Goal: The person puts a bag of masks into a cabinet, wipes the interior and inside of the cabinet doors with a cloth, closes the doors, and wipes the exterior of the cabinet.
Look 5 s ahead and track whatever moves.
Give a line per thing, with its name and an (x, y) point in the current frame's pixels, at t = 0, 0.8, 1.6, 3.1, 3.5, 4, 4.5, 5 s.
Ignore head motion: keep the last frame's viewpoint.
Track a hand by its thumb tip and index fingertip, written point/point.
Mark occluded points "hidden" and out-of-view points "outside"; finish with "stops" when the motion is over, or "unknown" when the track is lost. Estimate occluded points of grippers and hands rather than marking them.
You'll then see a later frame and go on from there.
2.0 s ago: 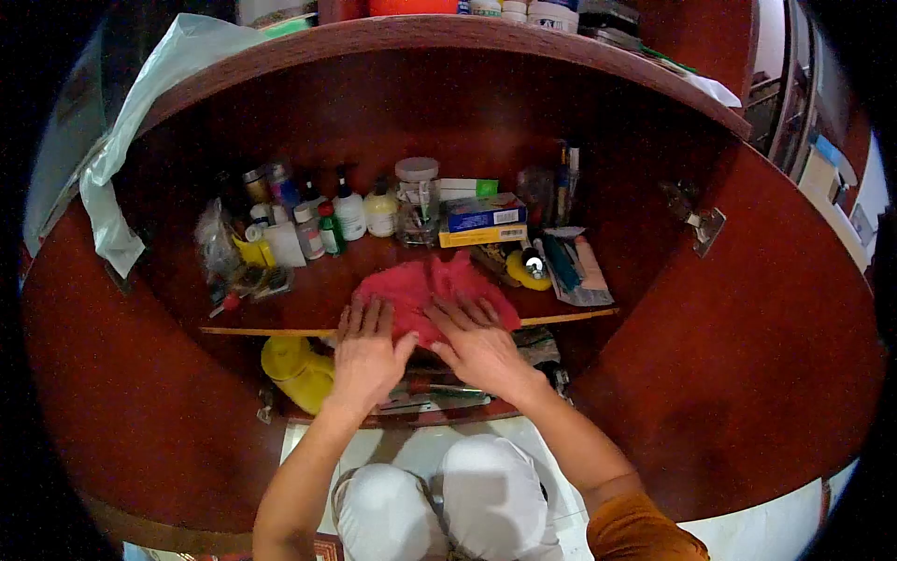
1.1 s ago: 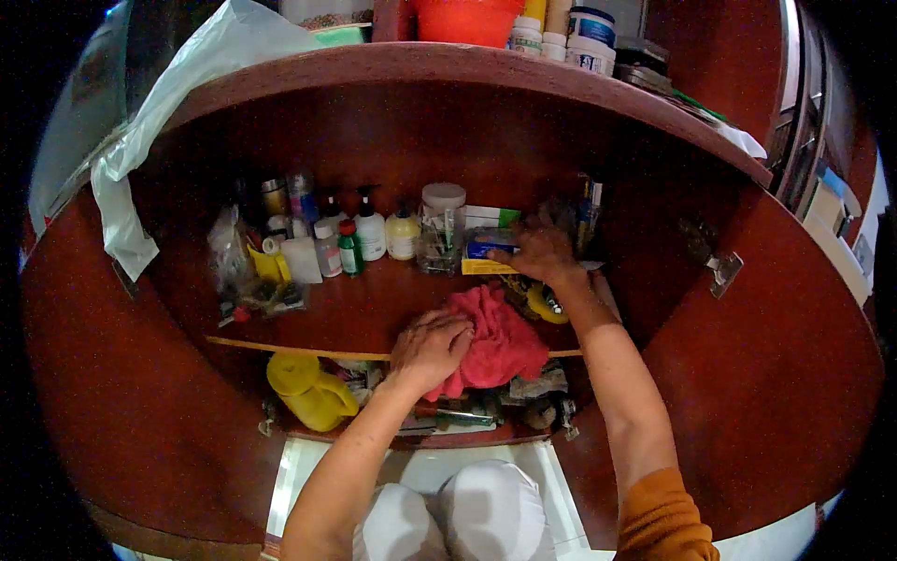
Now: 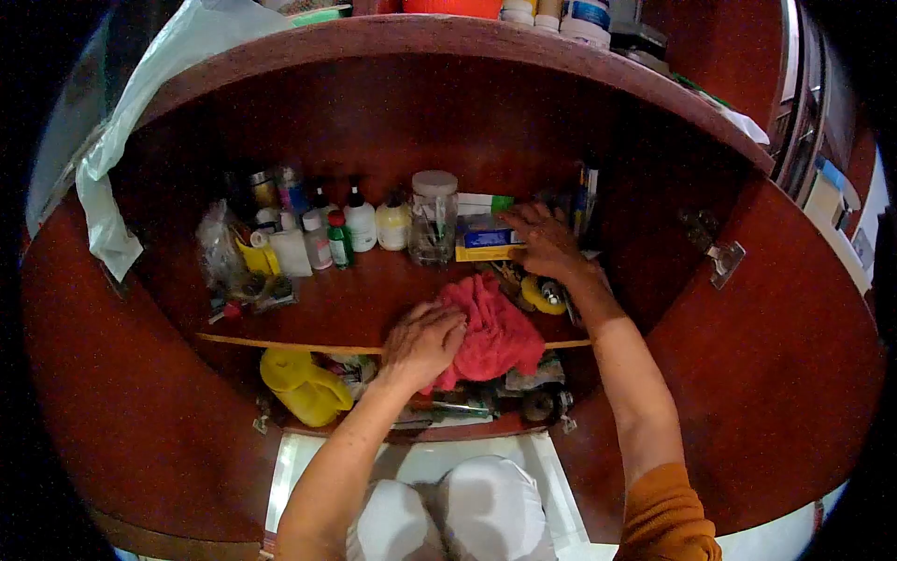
pink-red cloth: (484, 331) (478, 317) (357, 321) (299, 529) (296, 530) (431, 457) (527, 434) (519, 408)
plastic bag of face masks: hidden hidden hidden hidden hidden (280, 520) (332, 503) (354, 490)
left hand: (459, 326)/(459, 315) (482, 336)/(478, 304) (340, 349)/(335, 336) unknown
right hand: (514, 255)/(506, 215) (494, 353)/(493, 324) (359, 360)/(351, 323) (283, 509)/(261, 502) (294, 511)/(277, 505) (419, 451)/(379, 418) (509, 431)/(481, 366) (531, 405)/(532, 379)

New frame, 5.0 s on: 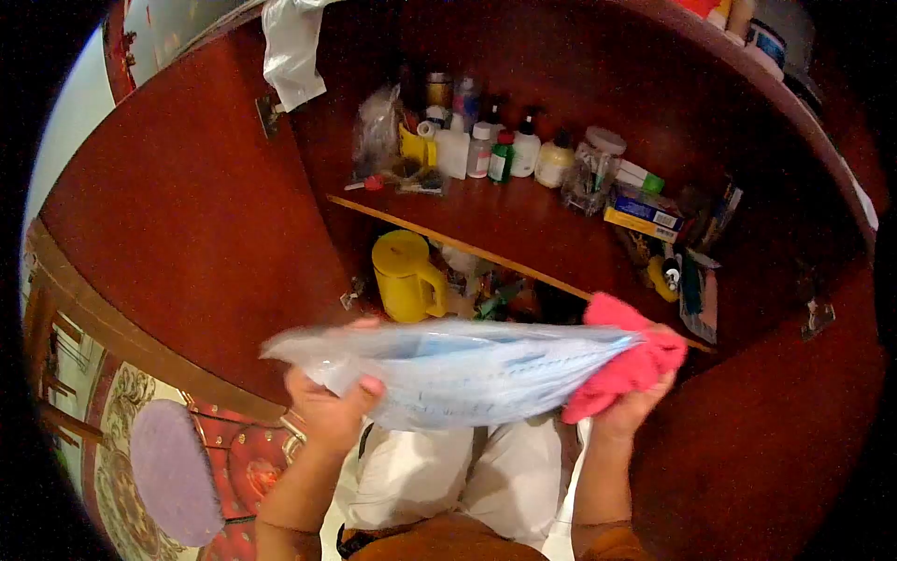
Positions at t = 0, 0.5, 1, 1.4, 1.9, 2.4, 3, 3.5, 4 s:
pink-red cloth: (626, 358) (654, 361) (477, 418) (548, 388) (637, 353) (634, 305) (651, 320) (609, 324) (531, 340)
plastic bag of face masks: (460, 373) (491, 374) (478, 319) (462, 242) (616, 178) (618, 176) (619, 185) (613, 191) (613, 191)
left hand: (377, 382)/(348, 332) (400, 346)/(403, 321) (374, 308)/(383, 285) (329, 204)/(370, 191) (547, 71)/(557, 81) (576, 88)/(548, 73) (550, 249)/(565, 206) (537, 277)/(558, 251) (539, 349)/(534, 302)
right hand: (641, 357)/(645, 338) (655, 349)/(666, 325) (485, 440)/(478, 428) (535, 396)/(581, 321) (640, 339)/(691, 305) (632, 294)/(656, 259) (654, 302)/(686, 284) (599, 330)/(612, 305) (526, 355)/(541, 297)

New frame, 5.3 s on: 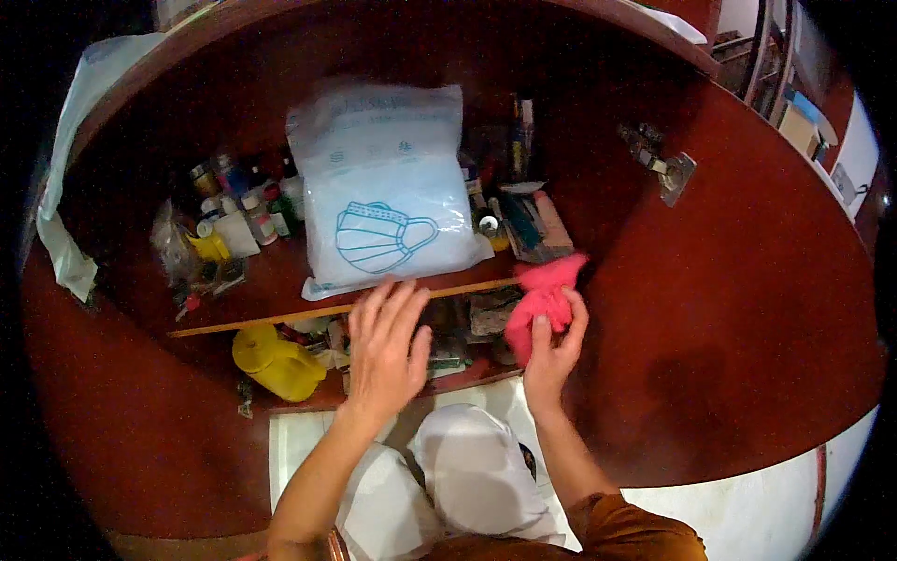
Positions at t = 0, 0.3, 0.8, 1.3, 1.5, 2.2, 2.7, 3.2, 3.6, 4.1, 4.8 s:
pink-red cloth: (544, 306) (514, 289) (506, 297) (762, 224) (770, 368) (860, 289) (834, 347) (730, 297) (705, 226) (683, 405) (623, 431)
left hand: (420, 332)/(421, 293) (414, 314)/(415, 278) (515, 330)/(491, 289) (778, 282)/(792, 218) (751, 411)/(784, 412) unknown
right hand: (538, 317)/(559, 292) (491, 312)/(508, 288) (511, 353)/(522, 291) (752, 424)/(769, 416) (784, 472)/(813, 462) (815, 459)/(833, 426) (817, 469)/(830, 424) (740, 465)/(763, 443) (705, 419)/(712, 391) (663, 428)/(684, 406) (635, 465)/(647, 450)

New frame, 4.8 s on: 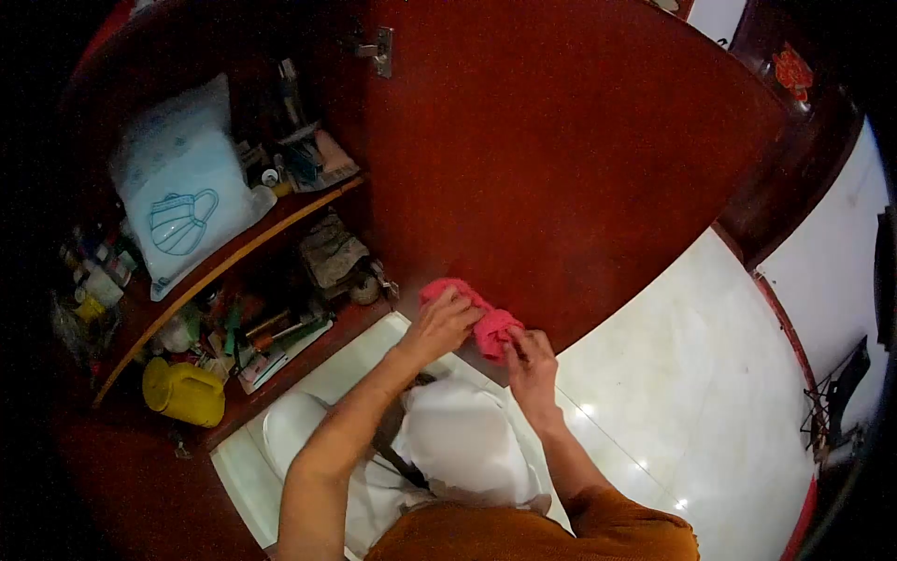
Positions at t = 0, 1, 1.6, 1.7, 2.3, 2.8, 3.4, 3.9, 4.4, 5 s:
pink-red cloth: (476, 317) (383, 199) (420, 296) (399, 275) (461, 329) (494, 361) (428, 316) (372, 309) (348, 339) (351, 343)
left hand: (463, 326)/(481, 311) (386, 213)/(377, 183) (423, 315)/(412, 286) (410, 299)/(395, 269) (458, 330)/(454, 316) (484, 360)/(492, 352) (421, 313)/(424, 307) (368, 328)/(369, 319) (347, 350)/(345, 338) (356, 390)/(360, 385)
right hand: (508, 348)/(513, 328) (406, 251)/(401, 211) (437, 341)/(432, 310) (428, 329)/(421, 298) (471, 364)/(463, 335) (494, 392)/(501, 365) (429, 345)/(429, 315) (374, 318)/(374, 305) (358, 339)/(356, 331) (348, 333)/(340, 337)

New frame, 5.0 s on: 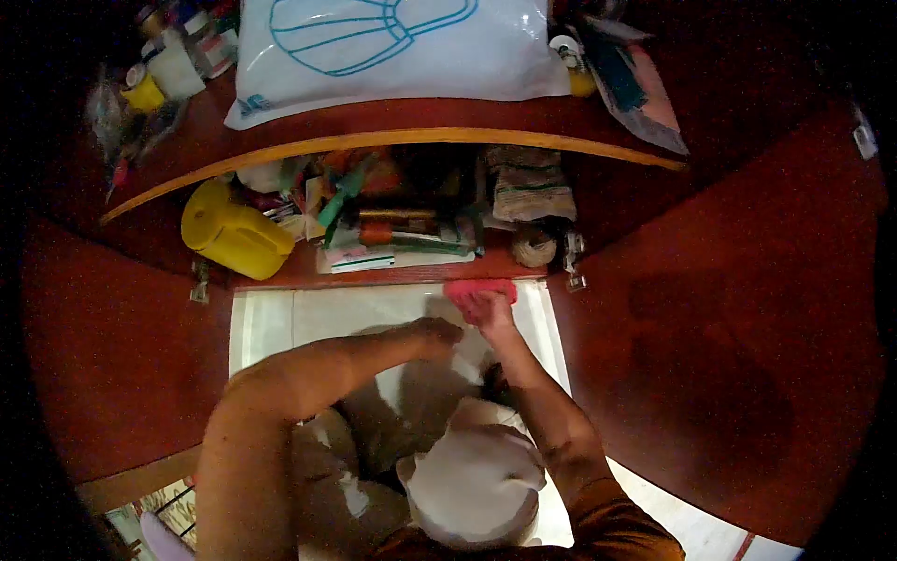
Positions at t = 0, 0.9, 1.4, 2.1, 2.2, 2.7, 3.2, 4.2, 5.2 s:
pink-red cloth: (479, 293) (355, 300) (371, 303) (272, 295) (256, 296) (311, 296) (250, 338) (249, 333) (247, 440)
left hand: (448, 349)/(455, 342) (350, 327)/(356, 295) (363, 333)/(368, 317) (295, 305)/(277, 293) (281, 301)/(265, 290) (304, 284)/(300, 275) (223, 356)/(237, 331) (237, 353)/(241, 336) (242, 449)/(237, 441)
right hand: (483, 282)/(470, 277) (357, 300)/(358, 310) (355, 308)/(359, 287) (279, 308)/(278, 284) (263, 311)/(260, 289) (326, 284)/(322, 283) (275, 329)/(268, 303) (259, 312)/(253, 302) (263, 434)/(255, 433)

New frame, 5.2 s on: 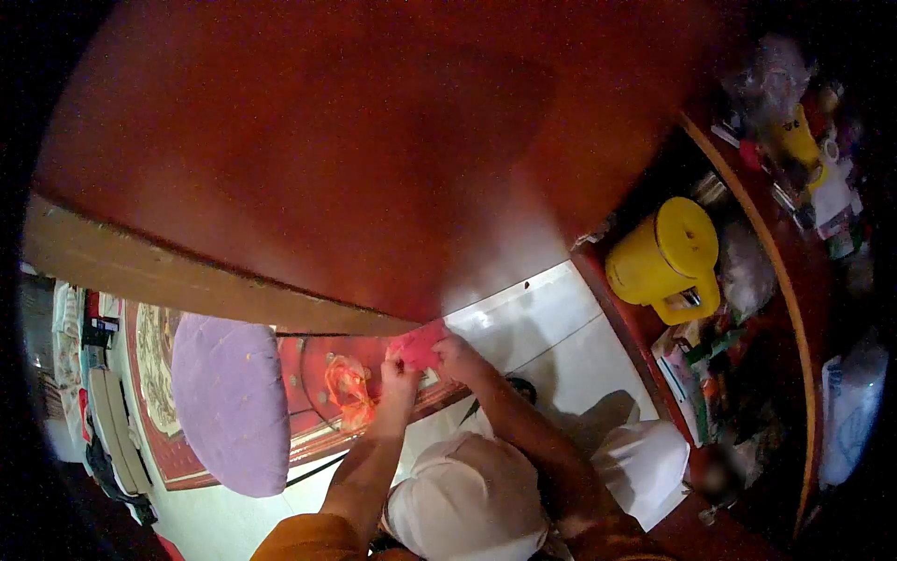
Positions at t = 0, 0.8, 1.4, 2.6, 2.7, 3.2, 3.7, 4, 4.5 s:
pink-red cloth: (418, 345) (408, 377) (186, 424) hidden outside hidden (194, 251) hidden (126, 320)
left hand: (412, 355)/(415, 342) (402, 364)/(418, 360) (230, 491)/(178, 411) (135, 316)/(112, 263) (136, 335)/(97, 283) (168, 332)/(103, 289) (120, 352)/(111, 274) (128, 340)/(134, 266) (120, 352)/(127, 270)
right hand: (431, 352)/(425, 343) (403, 385)/(391, 375) (418, 377)/(404, 336) unknown

